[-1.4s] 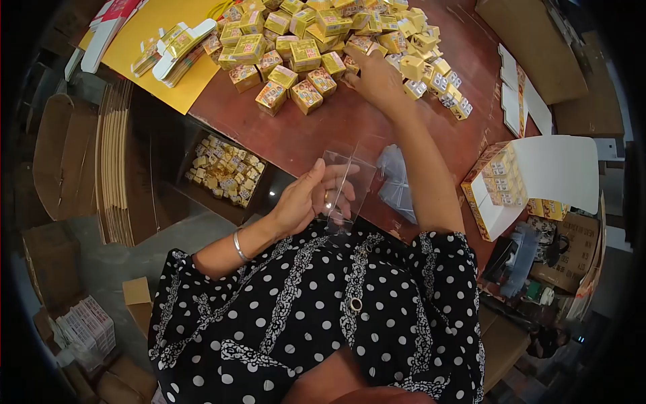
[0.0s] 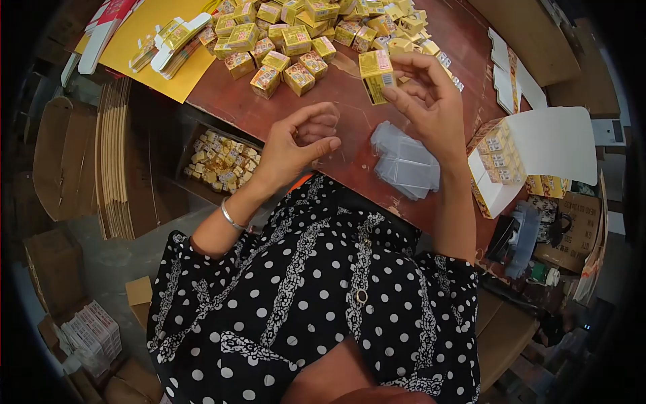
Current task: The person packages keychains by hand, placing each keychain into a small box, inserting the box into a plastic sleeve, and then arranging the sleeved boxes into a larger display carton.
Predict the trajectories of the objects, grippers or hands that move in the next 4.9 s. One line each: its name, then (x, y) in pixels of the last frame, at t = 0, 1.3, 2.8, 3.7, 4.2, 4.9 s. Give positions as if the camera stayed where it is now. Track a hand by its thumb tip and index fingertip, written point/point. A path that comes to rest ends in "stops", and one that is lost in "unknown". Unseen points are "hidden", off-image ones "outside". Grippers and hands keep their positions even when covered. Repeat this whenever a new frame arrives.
clear plastic sleeve: (341, 126) (362, 142) (380, 210) (366, 212) (349, 201) (345, 161)
small yellow printed box: (378, 77) (389, 122) (388, 200) (374, 200) (334, 192) (343, 171)
yellow toy keychain: (455, 84) (455, 84) (455, 84) (455, 84) (455, 84) (427, 110)
left hand: (335, 141)/(331, 107) (365, 159)/(356, 105) (380, 203)/(382, 177) (369, 195)/(373, 186) (325, 203)/(361, 164) (331, 179)/(347, 142)
right hand: (387, 92)/(393, 59) (406, 134)/(398, 109) (390, 195)/(398, 189) (383, 202)/(383, 191) (469, 95)/(475, 84) (431, 121)/(433, 100)

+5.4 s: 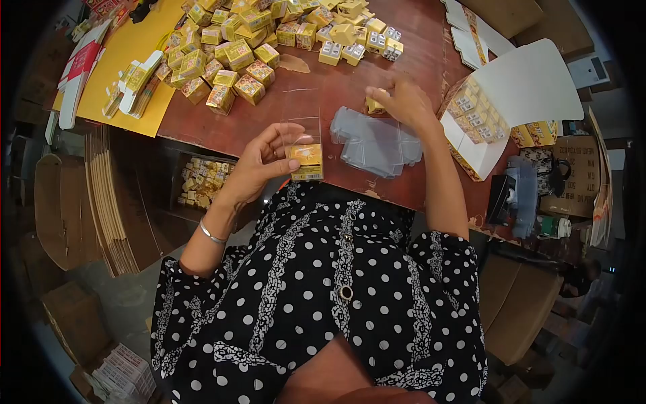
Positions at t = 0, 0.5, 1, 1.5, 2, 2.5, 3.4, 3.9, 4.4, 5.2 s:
clear plastic sleeve: (305, 149) (305, 145) (323, 150) (341, 153) (347, 202) (348, 225) (355, 217) (377, 195) (379, 198) (403, 192)
small yellow printed box: (306, 162) (306, 159) (324, 160) (338, 168) (346, 218) (344, 236) (348, 232) (371, 211) (373, 213) (396, 209)
yellow toy keychain: (376, 103) (383, 81) (384, 100) (345, 136) (348, 196) (351, 222) (361, 213) (394, 192) (397, 194) (415, 190)
left hand: (298, 163)/(302, 130) (300, 161)/(299, 128) (325, 170)/(322, 126) (334, 167)/(323, 111) (343, 202)/(345, 165) (346, 212)/(345, 202) (344, 219)/(357, 200) (367, 193)/(373, 175) (370, 193)/(376, 173) (392, 193)/(406, 174)
right hand: (384, 88)/(396, 85) (395, 96)/(391, 67) (392, 119)/(405, 83) (363, 145)/(363, 104) (365, 198)/(365, 170) (364, 222)/(368, 209) (377, 219)/(382, 212) (514, 217)/(512, 218) (515, 222)/(510, 222) (519, 227)/(519, 225)

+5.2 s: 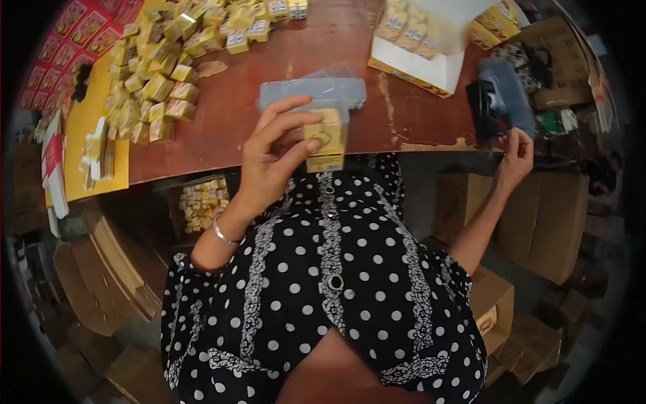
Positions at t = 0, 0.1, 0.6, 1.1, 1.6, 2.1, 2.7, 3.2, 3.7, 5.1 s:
clear plastic sleeve: (325, 137) (332, 134) (329, 116) (321, 117) (332, 125) (351, 152) (356, 147) (362, 146) (355, 118) (344, 126)
small yellow printed box: (325, 159) (330, 154) (319, 122) (310, 125) (332, 146) (352, 148) (355, 143) (362, 141) (361, 115) (352, 125)
yellow toy keychain: (324, 130) (332, 126) (336, 113) (329, 113) (332, 118) (341, 169) (353, 164) (361, 167) (338, 125) (327, 127)
left hand: (314, 144)/(319, 118) (324, 140)/(330, 118) (325, 138)/(333, 126) (320, 141)/(329, 128) (327, 133)/(314, 96) (338, 167)/(342, 131) (344, 167)/(343, 129) (354, 168)/(350, 128) (348, 145)/(334, 107) (331, 142)/(322, 106)
right hand: (513, 130)/(512, 128) (489, 122)/(489, 113) (359, 127)/(372, 86) (346, 127)/(362, 88) (334, 144)/(340, 92) (466, 104)/(468, 92) (501, 124)/(499, 127) (501, 136)/(498, 138) (473, 126)/(480, 107) (407, 81)/(384, 80)

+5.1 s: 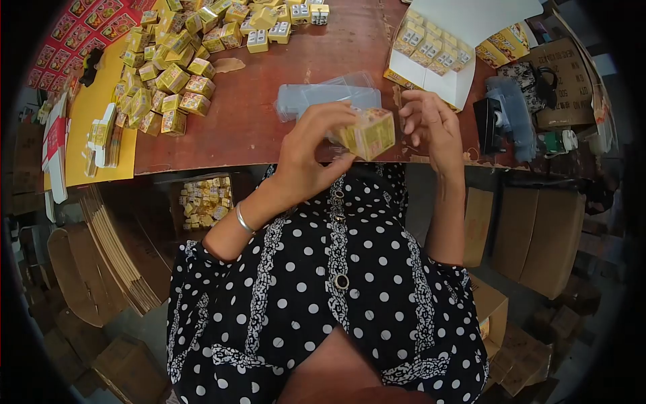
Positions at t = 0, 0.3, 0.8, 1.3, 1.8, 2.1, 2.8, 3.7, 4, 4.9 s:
clear plastic sleeve: (366, 134) (381, 138) (479, 73) (466, 68) (461, 65) stops
small yellow printed box: (373, 134) (391, 151) (473, 76) (463, 72) (458, 72) (456, 72) (456, 72) hidden hidden hidden
yellow toy keychain: (350, 134) (373, 124) (482, 68) (470, 65) (464, 60) (463, 62) (463, 62) (463, 62) hidden hidden
clear plastic sleeve: hidden hidden hidden hidden hidden (342, 103) (340, 102) (334, 107) (305, 97) (242, 147)
left hand: (351, 149)/(347, 114) (363, 162)/(381, 153) (384, 77)/(388, 45) (405, 60)/(406, 21) (397, 60)/(400, 18) (388, 55)/(371, 17) (336, 99)/(332, 76) (323, 121)/(322, 81) (285, 127)/(277, 94) (201, 139)/(236, 123)
right hand: (426, 97)/(403, 93) (396, 110)/(373, 115) (476, 82)/(490, 75) (472, 80)/(480, 64) (458, 72)/(465, 53) (470, 70)/(488, 53) (393, 93)/(392, 83) (352, 127)/(332, 95) (360, 45)/(340, 42) (208, 69)/(192, 58)

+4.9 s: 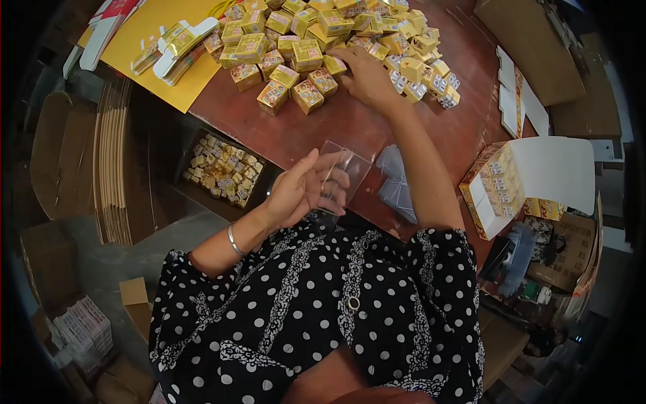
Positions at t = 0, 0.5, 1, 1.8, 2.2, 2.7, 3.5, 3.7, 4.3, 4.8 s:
clear plastic sleeve: (339, 182) (337, 147) (349, 152) (377, 176) (383, 205) (376, 233) (377, 234) (379, 234) (372, 202) (359, 196)
small yellow printed box: (335, 64) (378, 110) (417, 105) (390, 158) (392, 188) (385, 221) (386, 224) (387, 223) (369, 186) (356, 206)
left hand: (311, 149)/(349, 158) (314, 154)/(325, 139) (341, 163)/(337, 126) (375, 179)/(374, 129) (382, 199)/(386, 168) (376, 226)/(381, 198) (378, 230)/(387, 202) (380, 230)/(390, 205) (360, 191)/(356, 171) (353, 214)/(364, 178)
right hand: (342, 74)/(336, 51) (378, 112)/(379, 89) (426, 121)/(434, 90) (402, 166)/(407, 132) (402, 195)/(409, 175) (393, 220)/(399, 214) (399, 216)/(400, 218) (399, 215)/(403, 218) (385, 224)/(391, 186) (422, 95)/(429, 85)

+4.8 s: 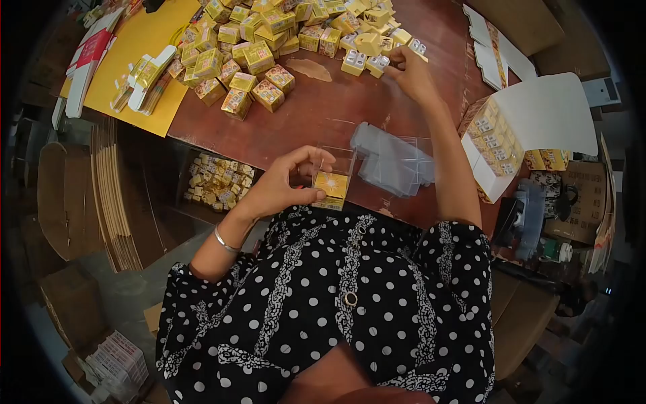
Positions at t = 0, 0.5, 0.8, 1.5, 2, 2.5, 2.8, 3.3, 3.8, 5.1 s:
clear plastic sleeve: (332, 179) (328, 167) (323, 164) (351, 157) (364, 180) (365, 233) (363, 241) (364, 242) (370, 238) hidden
small yellow printed box: (330, 190) (324, 181) (320, 176) (350, 167) (360, 200) (362, 247) (360, 253) (360, 255) (364, 252) hidden
yellow toy keychain: (378, 66) (385, 90) (385, 91) (374, 112) (366, 170) (367, 227) (365, 236) (366, 237) (372, 235) hidden
left hand: (326, 198)/(332, 160) (322, 180)/(325, 150) (317, 173)/(319, 142) (349, 171)/(343, 127) (359, 194)/(353, 137) (363, 221)/(365, 209) (364, 227)/(366, 218) (365, 223)/(369, 215) (360, 238)/(374, 222) unknown
right hand: (384, 66)/(390, 55) (382, 93)/(390, 79) (401, 82)/(396, 62) (379, 120)/(388, 92) (375, 181)/(379, 141) (379, 223)/(382, 211) (377, 231)/(380, 223) (377, 223)/(382, 221) (386, 235)/(390, 229) (509, 251)/(505, 251)

